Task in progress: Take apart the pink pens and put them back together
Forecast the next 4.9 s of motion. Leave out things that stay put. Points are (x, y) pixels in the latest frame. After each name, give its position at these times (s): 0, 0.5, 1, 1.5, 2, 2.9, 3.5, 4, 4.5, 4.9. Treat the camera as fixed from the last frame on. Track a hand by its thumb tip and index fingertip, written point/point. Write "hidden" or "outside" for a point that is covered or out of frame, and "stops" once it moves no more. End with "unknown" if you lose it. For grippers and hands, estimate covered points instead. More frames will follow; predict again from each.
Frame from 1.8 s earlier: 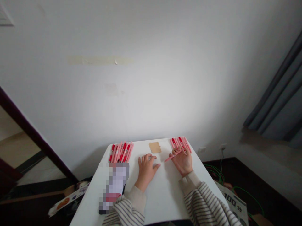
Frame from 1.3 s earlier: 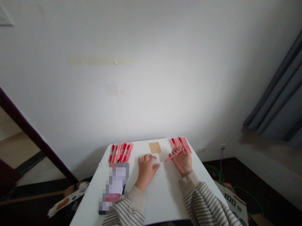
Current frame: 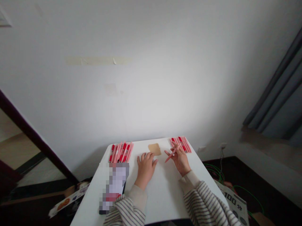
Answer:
small brown paper square: (154, 149) (155, 156) (158, 159) (159, 160) (159, 160) (159, 160) (159, 160) (159, 160) (158, 159) (154, 154)
left hand: (156, 160)/(156, 155) (155, 160)/(156, 160) (158, 164)/(157, 160) (159, 166)/(158, 160) (159, 166)/(158, 160) (159, 166)/(158, 160) (160, 166)/(158, 159) (159, 166)/(158, 160) (158, 164)/(158, 159) (153, 159)/(154, 154)
right hand: (177, 145)/(174, 144) (170, 149)/(171, 151) (166, 152)/(166, 151) (164, 155)/(163, 154) (164, 156)/(164, 156) (164, 155)/(164, 155) (165, 155)/(164, 155) (166, 155)/(165, 155) stops

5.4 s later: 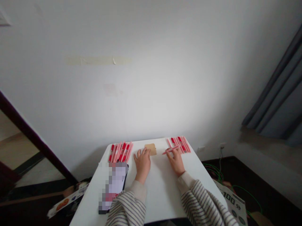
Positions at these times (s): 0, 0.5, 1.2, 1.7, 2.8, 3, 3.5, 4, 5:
pink pen: (171, 149) (173, 151) (173, 153) (171, 152) (167, 154) (167, 154) (168, 158) (168, 156) (172, 145)
left hand: (148, 155)/(150, 150) (147, 155)/(150, 150) (151, 157)/(153, 153) (151, 158)/(153, 153) (155, 160)/(155, 154) (156, 160)/(157, 154) (165, 159)/(166, 154) (166, 154)/(166, 149) (170, 148)/(170, 145)
right hand: (167, 151)/(165, 152) (173, 147)/(169, 144) (181, 144)/(176, 153) (173, 147)/(169, 144) (165, 153)/(165, 152) (165, 152)/(165, 152) (171, 152)/(170, 150) (173, 152)/(171, 152) (175, 152)/(173, 153)

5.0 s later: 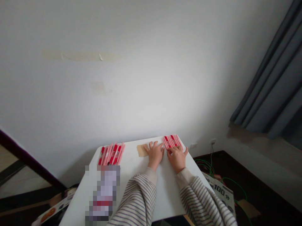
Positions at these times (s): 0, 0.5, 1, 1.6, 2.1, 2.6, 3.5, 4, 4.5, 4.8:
pink pen barrel: (121, 154) (121, 154) (121, 154) (121, 154) (121, 154) (121, 154) (121, 154) (122, 153) (125, 152) (136, 148)
left hand: (164, 148)/(164, 144) (163, 148)/(164, 143) (164, 148)/(164, 143) (164, 148)/(164, 143) (163, 148)/(164, 143) (153, 151)/(153, 146) (133, 156)/(129, 151) (130, 155)/(127, 151) (128, 154)/(128, 151) (134, 153)/(137, 147)
right hand: (169, 151)/(167, 152) (169, 150)/(168, 152) (169, 149)/(168, 151) (169, 150)/(168, 152) (169, 150)/(168, 152) (168, 150)/(166, 150) (159, 152)/(158, 153) (161, 152)/(159, 152) stops

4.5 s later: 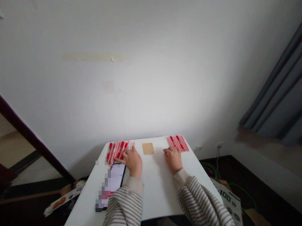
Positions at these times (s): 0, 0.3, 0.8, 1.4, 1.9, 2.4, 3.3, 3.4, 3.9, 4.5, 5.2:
pink pen barrel: (131, 149) (141, 146) (159, 151) stops
left hand: (134, 151)/(134, 148) (140, 151)/(142, 145) (152, 154)/(157, 149) (152, 153)/(153, 151) stops

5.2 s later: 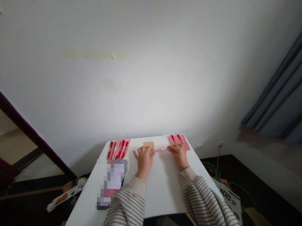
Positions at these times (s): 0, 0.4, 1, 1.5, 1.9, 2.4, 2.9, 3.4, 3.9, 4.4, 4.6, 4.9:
pink pen barrel: (162, 150) (163, 149) (164, 150) (164, 150) (165, 149) (172, 146) (172, 147) (172, 146) (172, 147) (172, 147) (170, 147) (166, 151)
left hand: (154, 153)/(153, 150) (152, 152)/(153, 152) (152, 152)/(153, 152) (153, 152)/(153, 152) (150, 151)/(151, 151) (148, 151)/(148, 150) (150, 153)/(150, 153) (151, 152)/(151, 153) (152, 154)/(151, 154) (151, 155)/(149, 154) (152, 154)/(149, 152) (156, 155)/(155, 152)
right hand: (169, 147)/(167, 148) (168, 147)/(167, 148) (168, 146)/(167, 148) (169, 146)/(167, 147) (170, 146)/(168, 147) (174, 144)/(172, 144) (174, 145)/(172, 144) (174, 145)/(172, 144) (174, 145)/(172, 144) (173, 145)/(172, 145) (171, 146)/(170, 146) (167, 148)/(166, 148)

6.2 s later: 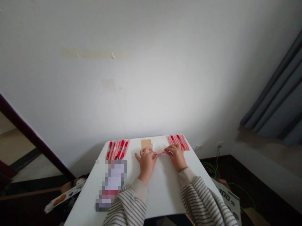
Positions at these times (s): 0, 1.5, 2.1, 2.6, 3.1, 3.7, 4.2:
left hand: (157, 156)/(157, 155) (160, 156)/(160, 155) (159, 156)/(160, 156) (158, 156)/(158, 156) (158, 155)/(158, 156) (154, 154)/(154, 153) (152, 152)/(151, 153)
right hand: (166, 150)/(164, 150) (167, 150)/(164, 149) (167, 150)/(164, 149) (169, 149)/(167, 149) (169, 151)/(166, 152) (166, 152)/(161, 151) (163, 151)/(158, 150)

